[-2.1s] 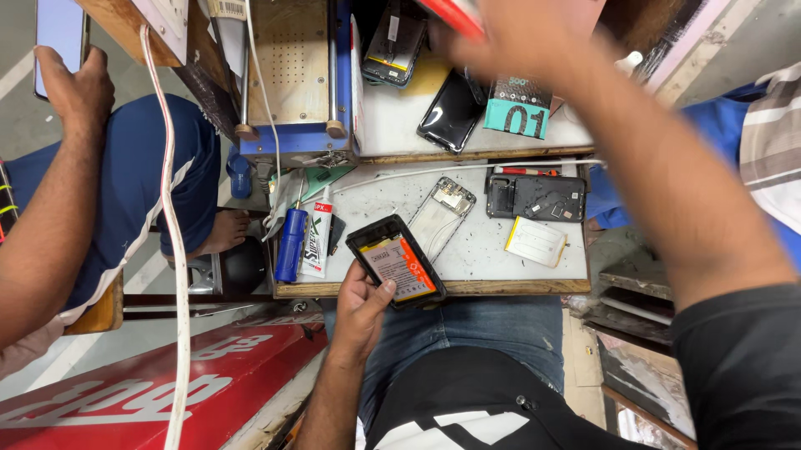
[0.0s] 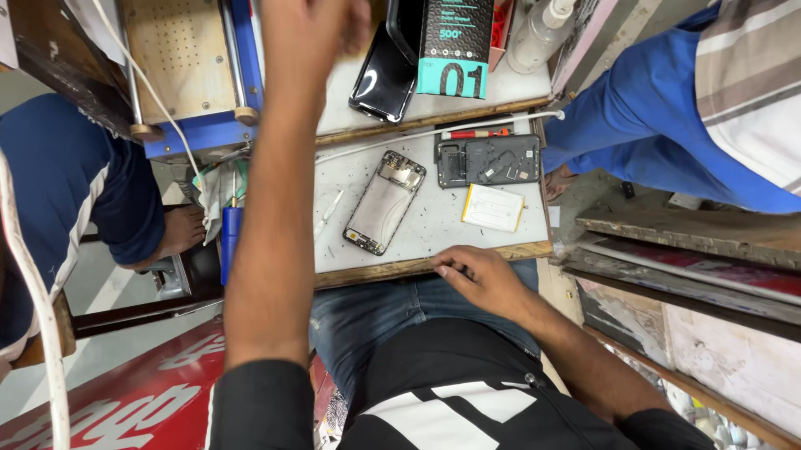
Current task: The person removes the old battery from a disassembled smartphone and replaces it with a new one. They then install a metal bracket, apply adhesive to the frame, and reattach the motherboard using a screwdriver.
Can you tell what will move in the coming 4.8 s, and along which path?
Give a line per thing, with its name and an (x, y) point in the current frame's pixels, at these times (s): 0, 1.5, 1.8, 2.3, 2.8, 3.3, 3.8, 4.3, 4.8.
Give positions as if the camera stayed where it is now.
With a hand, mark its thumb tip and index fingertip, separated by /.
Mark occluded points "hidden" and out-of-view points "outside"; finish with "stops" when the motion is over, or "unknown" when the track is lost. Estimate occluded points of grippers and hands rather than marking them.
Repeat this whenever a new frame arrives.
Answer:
right hand: (443, 272)/(436, 261) (402, 250)/(398, 241) (405, 253)/(399, 244) (423, 248)/(406, 242) (425, 251)/(405, 241) (424, 270)/(398, 244) (414, 235)/(414, 198) (413, 234)/(410, 195) (408, 229)/(416, 188)

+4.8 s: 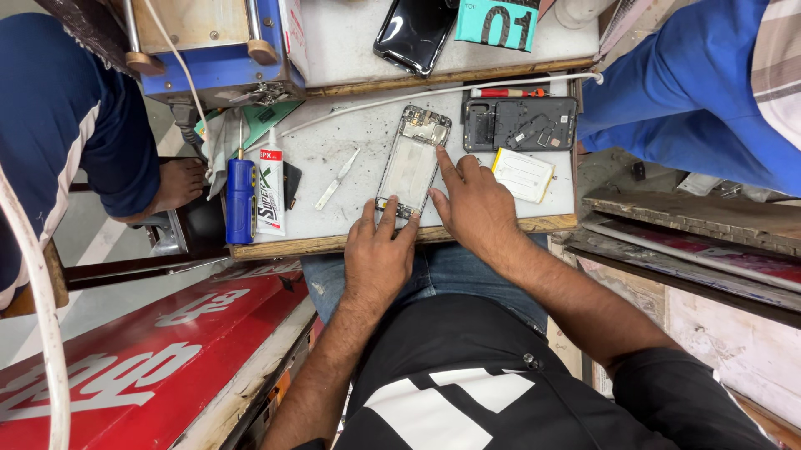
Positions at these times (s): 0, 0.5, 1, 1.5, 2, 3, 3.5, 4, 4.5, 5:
white battery with yellow edges: (523, 175) (523, 175) (517, 174) (445, 216) (415, 174) stops
left hand: (410, 236)/(414, 216) (411, 237)/(414, 215) (406, 228)/(401, 207) (427, 219)/(427, 197) (400, 190)/(386, 166) (408, 186)/(406, 161) (408, 185)/(406, 159) (408, 186)/(406, 160) (408, 184)/(406, 158) (410, 160)/(406, 126)
right hand: (432, 195)/(444, 151) (441, 196)/(445, 159) (521, 197)/(542, 152) (478, 216)/(472, 213) (442, 208)/(436, 177) (439, 173)/(438, 144) (447, 172)/(436, 139) (456, 172)/(437, 139) (454, 181)/(432, 143) (448, 178)/(435, 139)

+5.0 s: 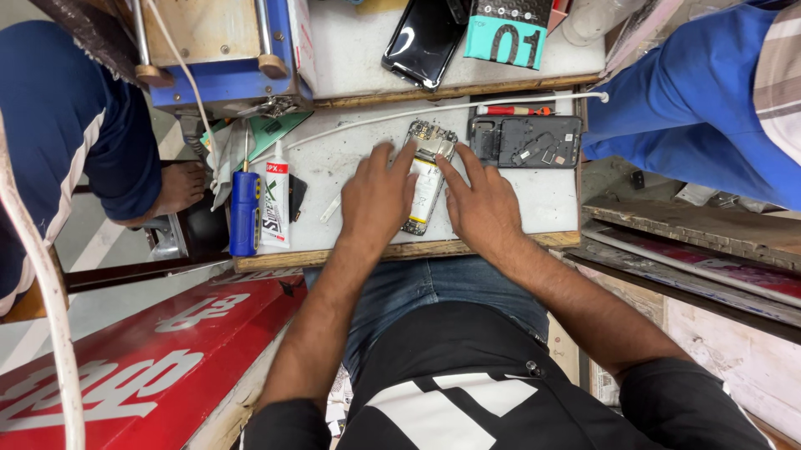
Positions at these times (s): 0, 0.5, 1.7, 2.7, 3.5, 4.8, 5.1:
narrow black bottom bracket: (537, 146) (537, 146) (537, 146) (534, 135) (515, 146) (508, 157) (508, 163)
left hand: (415, 177)/(413, 144) (418, 148)/(427, 121) (426, 182)/(414, 138) outside (468, 185)/(463, 160) (501, 162)/(502, 152) (499, 174)/(500, 161)
right hand: (453, 196)/(441, 157) (455, 194)/(447, 156) (474, 194)/(461, 165) (546, 147)/(550, 140) (528, 147)/(520, 134) (524, 158)/(516, 141) (522, 167)/(514, 154)

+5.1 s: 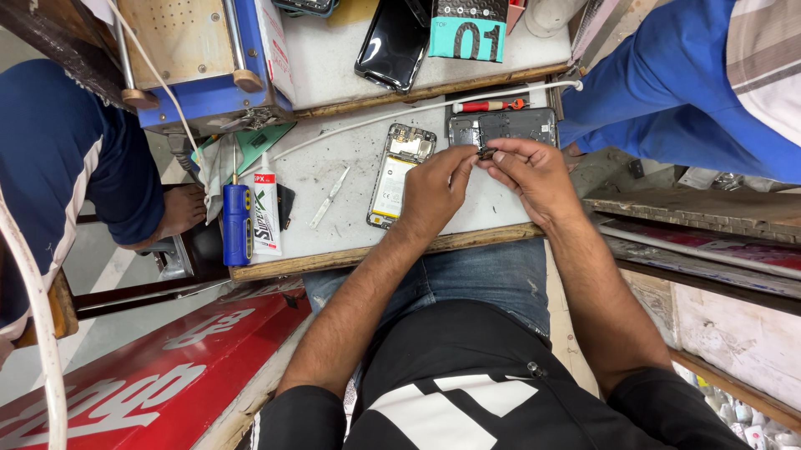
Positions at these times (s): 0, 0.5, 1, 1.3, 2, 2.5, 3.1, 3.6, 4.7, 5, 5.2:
narrow black bottom bracket: (486, 153) (480, 155) (354, 200) (407, 227) (406, 231) (410, 225) (406, 246) (393, 224) stops
left hand: (473, 161)/(473, 149) (466, 163)/(466, 148) (349, 210)/(346, 196) (415, 253)/(410, 240) (392, 228)/(385, 211) (414, 242)/(404, 213) (396, 242)/(386, 225) (380, 218)/(374, 209) (374, 217)/(360, 223) (374, 216)/(354, 225) (375, 217)/(353, 217)
right hand: (498, 154)/(489, 143) (495, 160)/(485, 145) (487, 199)/(474, 192) (423, 232)/(406, 223) (417, 219)/(412, 207) (420, 232)/(413, 205) (424, 251)/(413, 218) (418, 230)/(411, 215) (411, 230)/(411, 215) stops

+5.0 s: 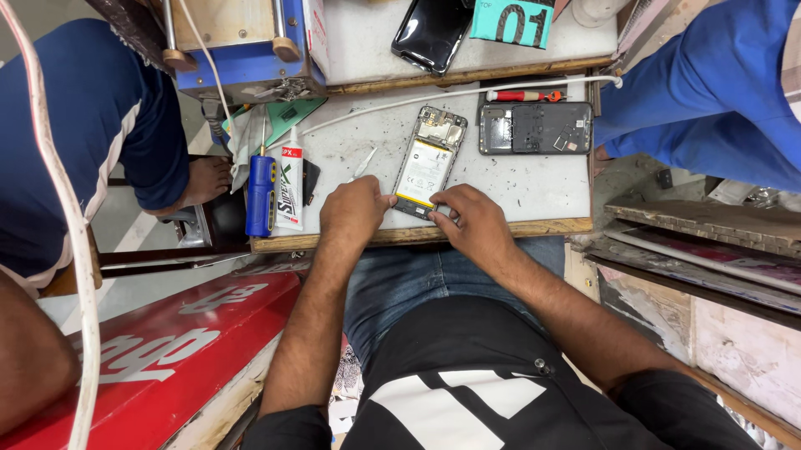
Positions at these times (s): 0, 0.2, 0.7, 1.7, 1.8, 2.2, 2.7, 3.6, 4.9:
open smartphone chassis: (429, 162) (429, 162) (429, 162) (429, 162) (429, 162) (429, 162) (430, 160) (410, 175) (408, 172)
white battery with yellow edges: (424, 172) (424, 172) (424, 172) (424, 172) (424, 172) (424, 172) (426, 169) (405, 178) (403, 175)
red screwdriver with white cap: (523, 95) (523, 95) (523, 95) (523, 95) (523, 95) (523, 95) (514, 93) (620, 100) (365, 215)
left hand: (396, 199)/(375, 205) (396, 200)/(374, 198) (387, 206)/(379, 201) (448, 210)/(440, 210) (470, 206)/(462, 206) (448, 195)/(455, 181) (437, 215)/(415, 172) (422, 212)/(416, 189) (365, 207)/(380, 207)
right hand: (431, 218)/(434, 201) (431, 220)/(434, 202) (439, 215)/(441, 200) (476, 207)/(475, 199) (499, 197)/(497, 189) (562, 129)/(561, 116) (517, 99)/(520, 84) (640, 97)/(620, 89) (536, 125)/(538, 77)

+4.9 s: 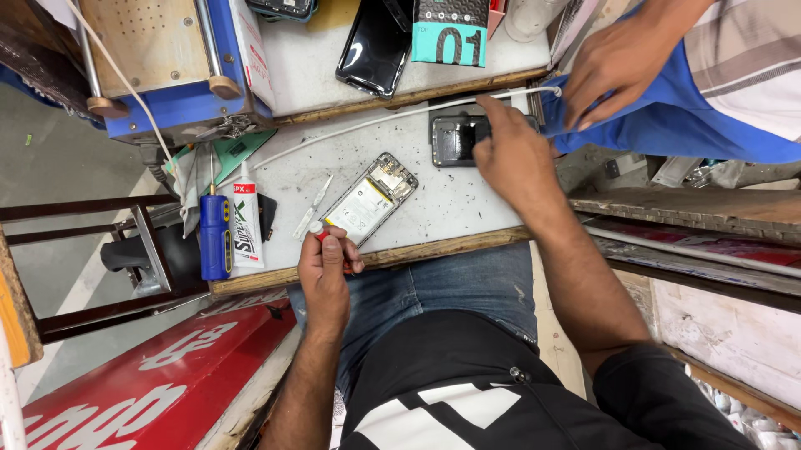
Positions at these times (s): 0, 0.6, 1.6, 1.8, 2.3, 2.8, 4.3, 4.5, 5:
red screwdriver with white cap: (330, 244) (340, 233) (363, 228) (321, 218) (319, 210) (321, 209) (402, 171) stops
black motherboard cover plate: (479, 135) (461, 148) (377, 237) (344, 217) (340, 211) (343, 210) (322, 165) stops
left hand: (328, 237)/(345, 235) (351, 237)/(361, 236) (355, 240)/(372, 215) (331, 222)/(337, 204) (329, 208)/(337, 197) (336, 208)/(341, 196) (407, 181)/(399, 172) stops
right hand: (488, 138)/(484, 94) (455, 164)/(463, 134) (392, 243)/(389, 239) (415, 205)/(408, 180) (413, 197)/(409, 170) (416, 191)/(414, 167) (414, 203)/(418, 166) (414, 202)/(418, 169) (407, 205)/(421, 174)

